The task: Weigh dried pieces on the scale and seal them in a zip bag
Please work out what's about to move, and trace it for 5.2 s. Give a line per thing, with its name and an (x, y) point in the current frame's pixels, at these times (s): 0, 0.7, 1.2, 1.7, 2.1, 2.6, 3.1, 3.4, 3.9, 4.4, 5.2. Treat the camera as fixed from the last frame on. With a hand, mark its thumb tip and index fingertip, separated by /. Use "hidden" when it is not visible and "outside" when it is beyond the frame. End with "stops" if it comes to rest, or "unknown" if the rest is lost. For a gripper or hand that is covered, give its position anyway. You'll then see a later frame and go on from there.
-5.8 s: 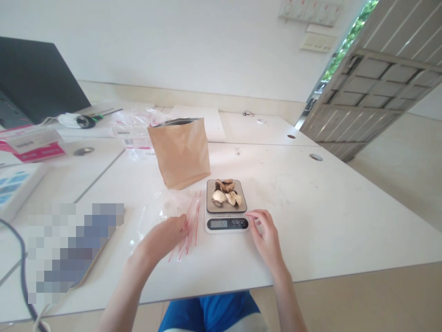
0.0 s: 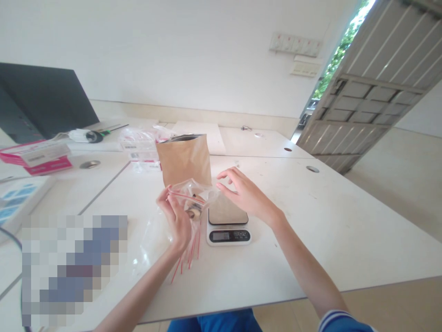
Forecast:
clear zip bag with red seal: hidden (219, 226) (220, 235) (217, 242) (218, 241) (219, 240) (222, 240) (220, 239) (219, 240) (217, 240) (217, 247)
bunch of brown and cream dried pieces: hidden (224, 232) (223, 239) (220, 247) (219, 246) (220, 245) (222, 243) (222, 242) (222, 244) (219, 245) (219, 252)
right hand: (218, 186)/(218, 184) (236, 224)/(242, 227) (250, 220)/(245, 222) (247, 219)/(242, 221) (246, 220)/(242, 222) (252, 221)/(243, 222) (253, 220)/(247, 224) (246, 222)/(244, 223) (245, 224)/(245, 226) (235, 227)/(233, 225) (237, 232)/(234, 229)

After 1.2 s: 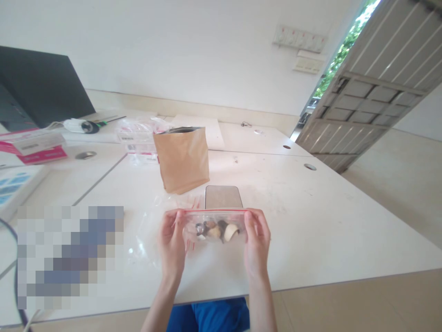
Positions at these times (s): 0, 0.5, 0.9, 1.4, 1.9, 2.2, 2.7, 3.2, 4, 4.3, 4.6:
clear zip bag with red seal: (215, 227) (212, 233) (214, 233) (214, 232) (217, 232) (215, 231) (214, 232) (212, 232) (212, 238) stops
bunch of brown and cream dried pieces: (218, 231) (215, 239) (214, 237) (215, 237) (217, 235) (217, 233) (216, 236) (214, 236) (214, 243) stops
left hand: (181, 210)/(185, 214) (182, 211)/(187, 212) (182, 216)/(184, 218) (183, 217)/(186, 216) (184, 219)/(186, 222) (194, 221)/(194, 222) (188, 223)/(189, 223) (191, 223)/(195, 222) (195, 230)/(197, 226) (195, 228)/(196, 232) (196, 228)/(197, 233)
right hand: (246, 213)/(240, 215) (242, 212)/(237, 214) (241, 214)/(238, 216) (247, 214)/(239, 215) (249, 213)/(242, 218) (241, 215)/(240, 216) (240, 217)/(240, 219) (231, 219)/(228, 218) (232, 224)/(229, 222) (229, 226)/(224, 224) (227, 228)/(222, 227)

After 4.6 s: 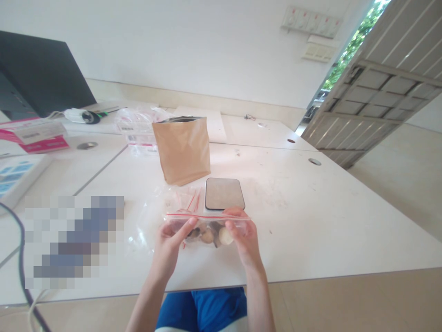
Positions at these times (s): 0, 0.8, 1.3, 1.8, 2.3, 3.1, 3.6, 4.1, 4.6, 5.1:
clear zip bag with red seal: (209, 231) (209, 233) (208, 234) (210, 233) (207, 232) (207, 236) (207, 241) (212, 241) (284, 216) (276, 214)
bunch of brown and cream dried pieces: (210, 234) (210, 238) (208, 239) (210, 237) (208, 240) (207, 243) (208, 250) (213, 251) (289, 223) (279, 218)
left hand: (195, 219)/(196, 224) (195, 220)/(197, 218) (199, 221)/(200, 224) (204, 222)/(204, 220) (205, 221)/(204, 230) (189, 211)/(195, 231) (177, 208)/(196, 231) (182, 207)/(193, 226) (158, 172)/(172, 168) (183, 120)/(184, 113)
right hand: (227, 220)/(222, 218) (226, 217)/(220, 216) (217, 221)/(216, 222) (218, 216)/(215, 220) (210, 218)/(208, 222) (244, 209)/(216, 220) (241, 208)/(216, 220) (246, 205)/(223, 227) (306, 185)/(299, 192) (272, 215)/(280, 210)

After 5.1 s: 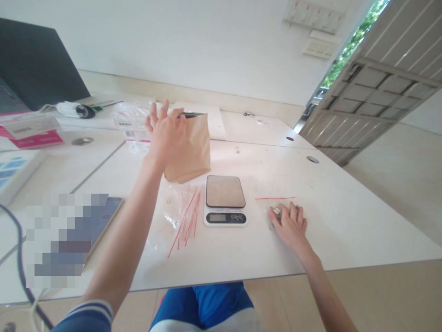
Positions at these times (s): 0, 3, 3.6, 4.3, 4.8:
clear zip bag with red seal: (275, 211) (265, 181) stops
brown kraft paper pouch: (188, 150) (204, 181) (204, 181) (203, 180) (201, 179)
bunch of brown and cream dried pieces: (278, 215) (268, 182) stops
left hand: (185, 116)/(185, 109) (194, 175)/(204, 184) (194, 175)/(206, 180) (191, 176)/(197, 186) (193, 175)/(192, 184)

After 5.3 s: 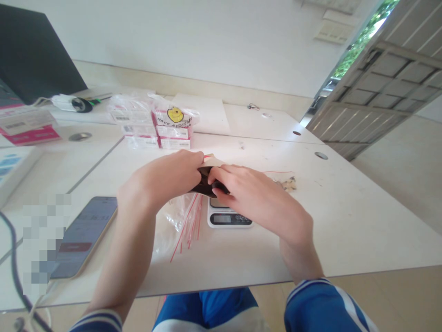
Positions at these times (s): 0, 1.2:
dark dried piece: (220, 187) (234, 186)
right hand: (217, 187)/(213, 189) (242, 173)/(228, 178)

